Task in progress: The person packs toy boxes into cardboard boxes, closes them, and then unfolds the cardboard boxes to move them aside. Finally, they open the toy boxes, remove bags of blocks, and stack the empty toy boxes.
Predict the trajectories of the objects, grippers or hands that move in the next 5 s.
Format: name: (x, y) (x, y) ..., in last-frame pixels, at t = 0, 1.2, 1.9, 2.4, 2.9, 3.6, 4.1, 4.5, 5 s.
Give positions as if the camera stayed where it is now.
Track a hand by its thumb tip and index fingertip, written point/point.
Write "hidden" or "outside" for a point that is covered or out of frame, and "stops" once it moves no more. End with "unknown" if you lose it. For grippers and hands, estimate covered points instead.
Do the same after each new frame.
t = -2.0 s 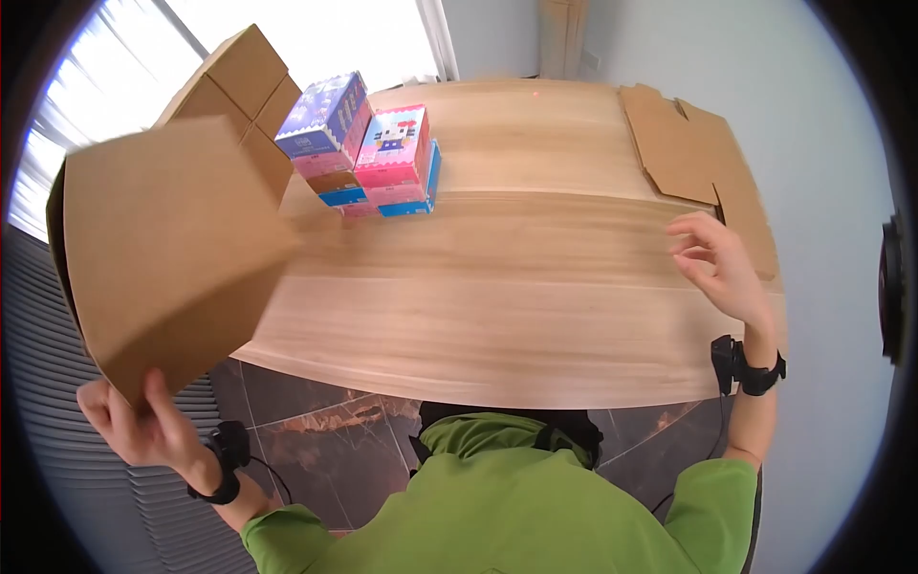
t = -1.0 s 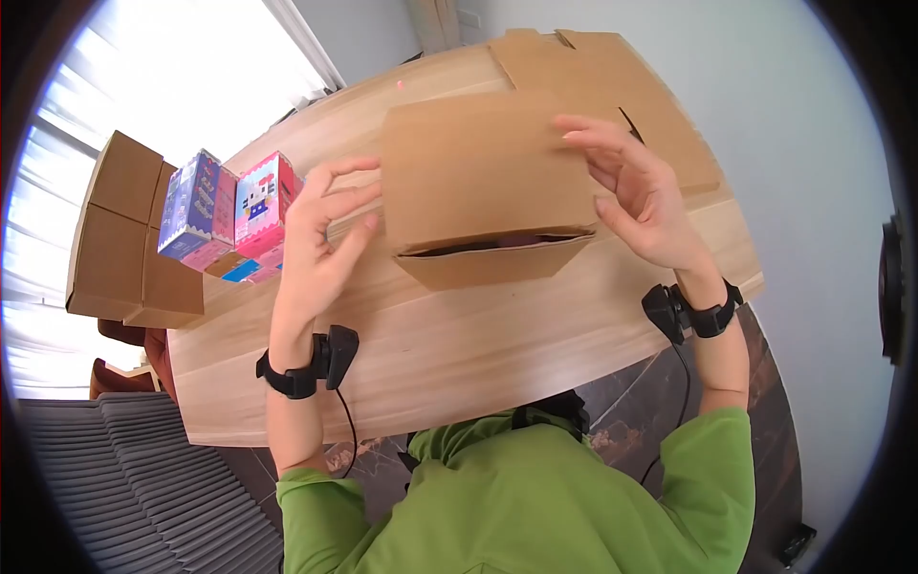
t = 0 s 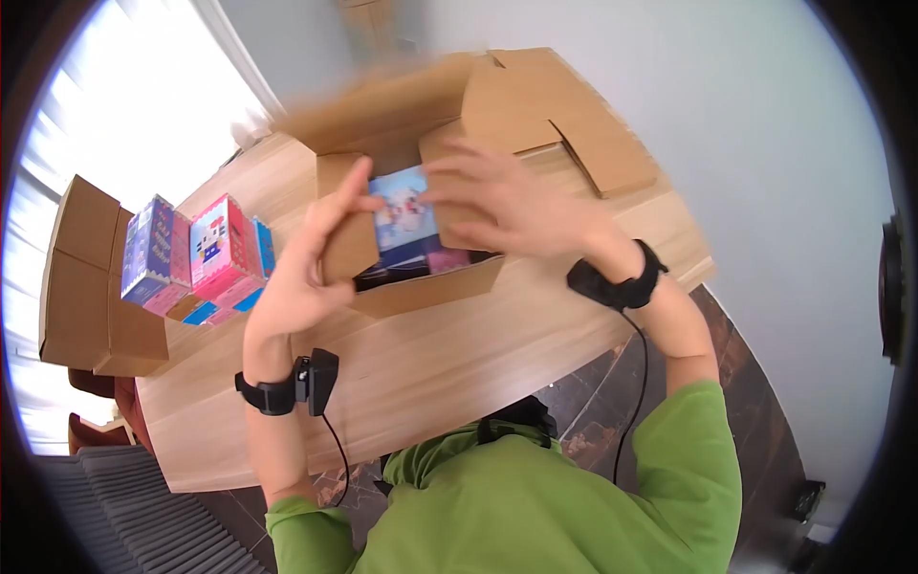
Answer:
brown cardboard box: (416, 230) (362, 266) (362, 266) (362, 266) (370, 232) (375, 264) (372, 250) (383, 259) (391, 247)
blue toy box: (404, 212) (240, 201) (194, 244) (181, 263) stops
light pink toy box: (448, 260) (448, 260) (448, 260) (448, 260) (448, 260) (456, 225) (186, 164) (187, 222) (169, 226)
left hand: (358, 282)/(375, 195) (188, 231)/(181, 201) (194, 286)/(148, 245) (280, 236)/(258, 181) (300, 239)/(280, 184) (319, 260)/(288, 204) (314, 269)/(305, 223) (322, 270)/(309, 223) (197, 242)/(174, 208)
right hand: (465, 239)/(431, 194) (305, 176)/(219, 145) (223, 207)/(189, 198) (369, 151)/(391, 146) (437, 159)/(472, 154) (423, 201)/(427, 186) (192, 96)/(198, 104) (187, 180)/(203, 167) (342, 167)/(368, 166)

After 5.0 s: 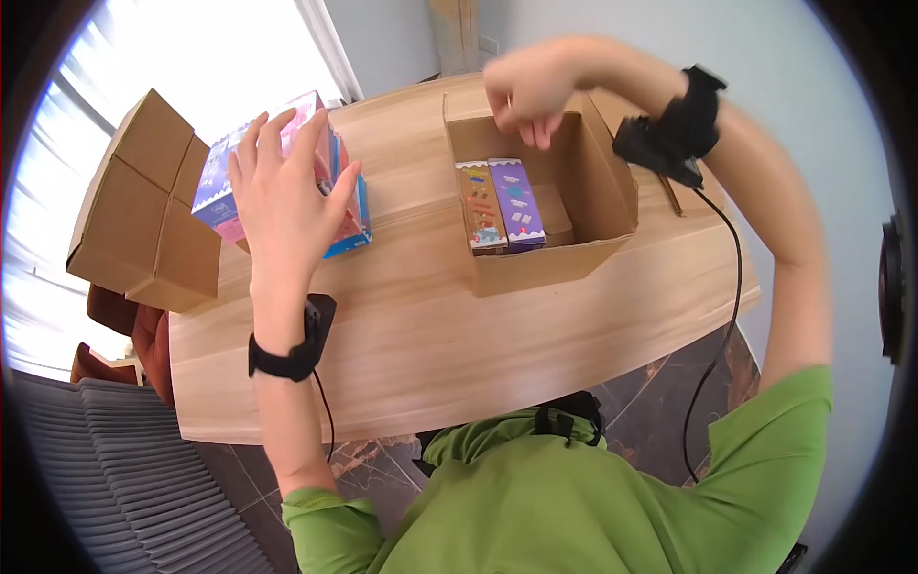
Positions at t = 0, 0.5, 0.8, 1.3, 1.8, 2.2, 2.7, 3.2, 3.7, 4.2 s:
light pink toy box: (304, 132) (290, 183) stops
purple rabbit toy box: (516, 202) (523, 215) (534, 215) (537, 136) (362, 84) (350, 133) (373, 129) (373, 113) (172, 156) (216, 144)
left hand: (331, 158)/(317, 114) (439, 185)/(442, 128) (475, 216)/(460, 181) (447, 200)/(424, 171) (323, 117)/(290, 101) (309, 169)/(291, 142) (330, 173)/(307, 145) (369, 181)/(297, 116) (202, 177)/(141, 150) (223, 152)/(186, 132)
right hand: (497, 128)/(516, 135) (497, 195)/(513, 187) (506, 205)/(500, 170) (542, 107)/(523, 74) (396, 51)/(423, 4) (382, 22)/(363, 54) (406, 39)/(392, 73) (387, 35)/(359, 44) (452, 101)/(479, 116) (460, 200)/(485, 161)

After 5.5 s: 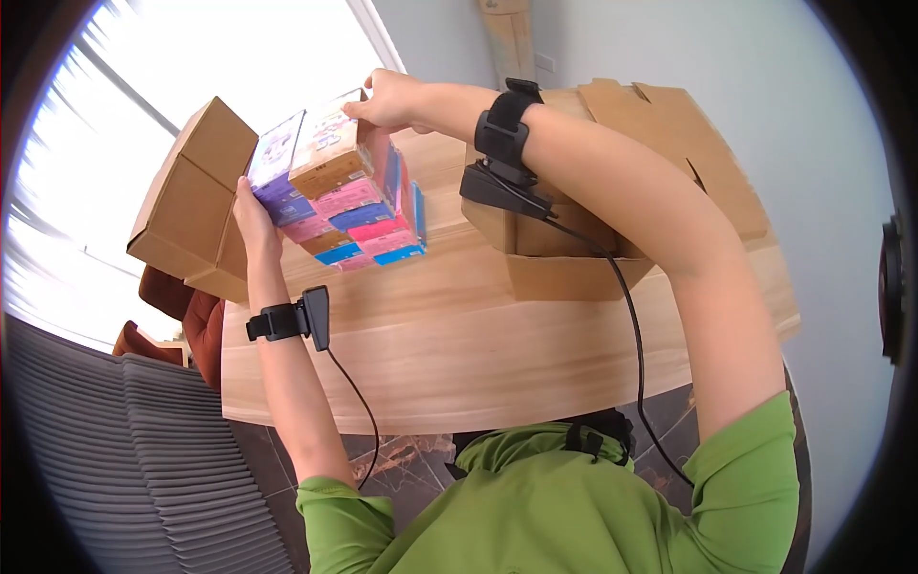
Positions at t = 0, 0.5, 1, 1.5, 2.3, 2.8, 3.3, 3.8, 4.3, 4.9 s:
brown cardboard box: (567, 237) (567, 237) (612, 180) (606, 151) (617, 137) (649, 145) (680, 210) (680, 250) (705, 287) (629, 218)
left hand: (239, 179)/(261, 171) (332, 195)/(340, 130) (487, 234)/(477, 176) (481, 165)/(464, 134) (495, 86)/(490, 82) (532, 69)/(533, 66) (611, 168)/(607, 159) (606, 202)/(601, 166) (628, 288)/(668, 153) (559, 153)/(537, 119)
right hand: (339, 110)/(370, 102) (525, 207)/(542, 183) (711, 157)/(691, 122) (719, 189)/(711, 170) (715, 131)/(690, 130) (693, 142)/(668, 157) (683, 155)/(658, 163) (682, 167)/(652, 168) (681, 175)/(648, 171) (708, 202)/(674, 192)

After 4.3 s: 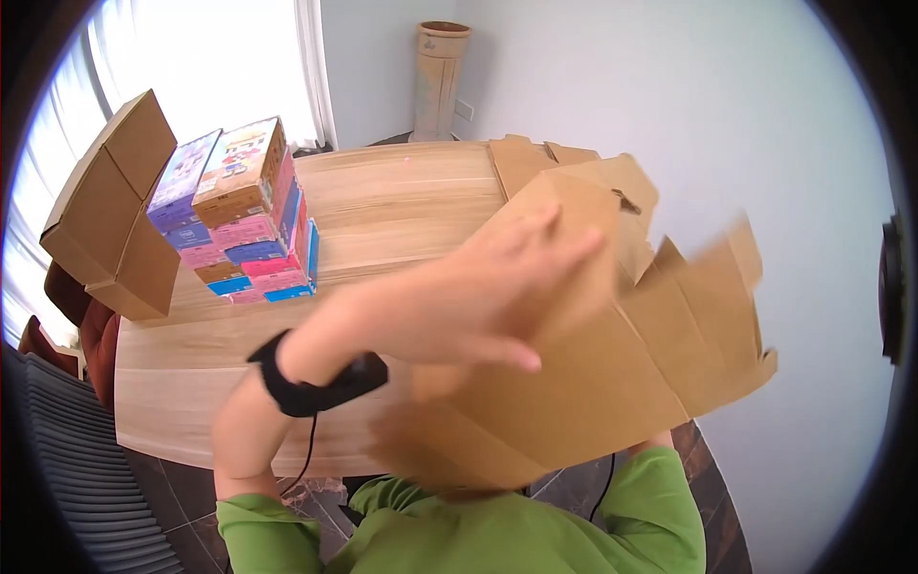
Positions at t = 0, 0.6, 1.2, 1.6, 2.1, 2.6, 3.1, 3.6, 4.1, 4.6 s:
brown cardboard box: (595, 344) (522, 276) (588, 179) (571, 214) (563, 209) stops
brown cardboard box: (92, 215) (92, 215) (92, 215) (92, 215) (92, 215) (92, 215) (97, 227) (76, 215) (299, 152) (461, 248)
left hand: (515, 350)/(569, 223) (460, 210)/(443, 172) (519, 150)/(505, 136) (521, 197)/(495, 179) (528, 214)/(498, 180) (201, 341)/(191, 340) (88, 223)/(74, 204) (61, 207)/(49, 209) (225, 237)/(215, 238) (413, 296)/(429, 271)
right hand: (580, 238)/(547, 232) (605, 263)/(571, 252) (657, 216)/(660, 205) (632, 239)/(634, 234) (625, 243)/(636, 235) (592, 268)/(590, 252) (578, 304)/(575, 286) (591, 307)/(588, 295) (580, 319)/(573, 302) (529, 309)/(531, 259)

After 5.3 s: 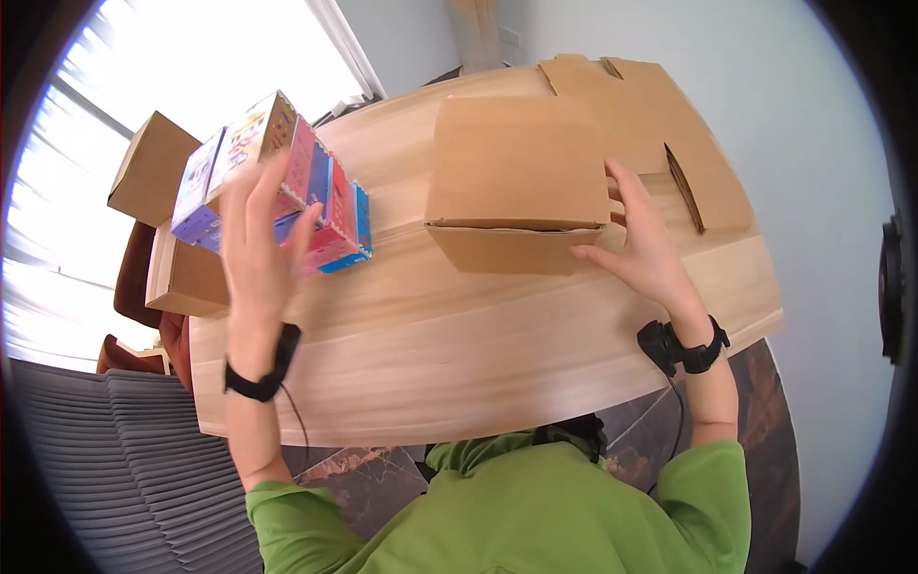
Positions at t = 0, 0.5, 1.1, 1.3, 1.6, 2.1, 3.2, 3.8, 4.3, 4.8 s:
brown cardboard box: (519, 179) (515, 187) (516, 188) (516, 194) (521, 201) (513, 215) (513, 215) (513, 215) (523, 194) (541, 200)
pale mint toy box: hidden (510, 200) (510, 200) (496, 180) (499, 184) (495, 85) (366, 250) (350, 270) (424, 244) (383, 196)
left hand: (302, 212)/(299, 166) (453, 216)/(444, 172) (432, 167)/(426, 174) (440, 174)/(433, 184) (441, 178)/(435, 189) (421, 151)/(404, 126) (336, 277)/(327, 239) (344, 303)/(338, 261) (422, 266)/(399, 218) (429, 249)/(423, 196)
right hand: (581, 246)/(600, 152) (585, 217)/(559, 155) (553, 182)/(547, 165) (569, 177)/(536, 150) (559, 213)/(514, 152) (559, 118)/(536, 55) (372, 194)/(344, 147) (486, 117)/(477, 104) (571, 146)/(558, 127) (595, 140)/(574, 104)

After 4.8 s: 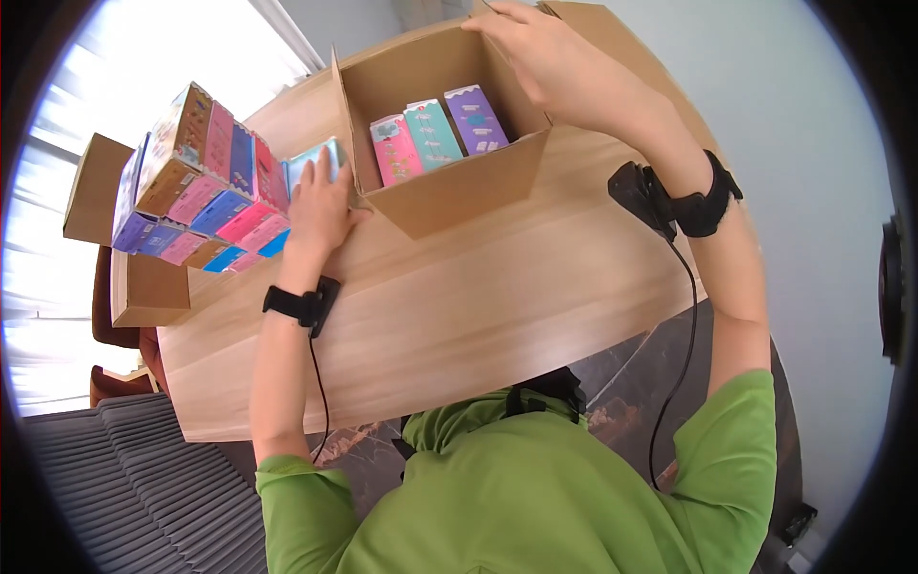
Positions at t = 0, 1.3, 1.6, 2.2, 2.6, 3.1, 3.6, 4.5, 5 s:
brown cardboard box: (445, 136) (397, 154) (398, 178) (408, 156) stops
pale mint toy box: (311, 169) (306, 227) stops
purple toy box: (476, 121) (254, 87) (302, 160) (281, 167) (293, 171) (276, 174) (276, 224) stops
teal toy box: (433, 135) (433, 135) (433, 135) (433, 135) (466, 134) (407, 44) (285, 147) (274, 160) (264, 177)
bright pink toy box: (394, 149) (394, 149) (394, 149) (394, 149) (394, 149) (394, 149) (394, 149) (461, 155) (267, 77)
left hand: (364, 216)/(352, 162) (383, 161)/(374, 149) (397, 170)/(386, 143) (326, 209)/(337, 158) (314, 198)/(332, 155) (304, 211)/(314, 183) (301, 288)/(284, 238) (316, 187)/(330, 154) (343, 320)/(340, 277)
right hand: (511, 67)/(481, 33) (271, 42)/(278, 45) (299, 120)/(317, 116) (378, 61)/(384, 65) (461, 137)/(439, 99) (418, 13)/outside (286, 108)/(300, 107) (428, 162)/(411, 132) (293, 20)/(298, 24)

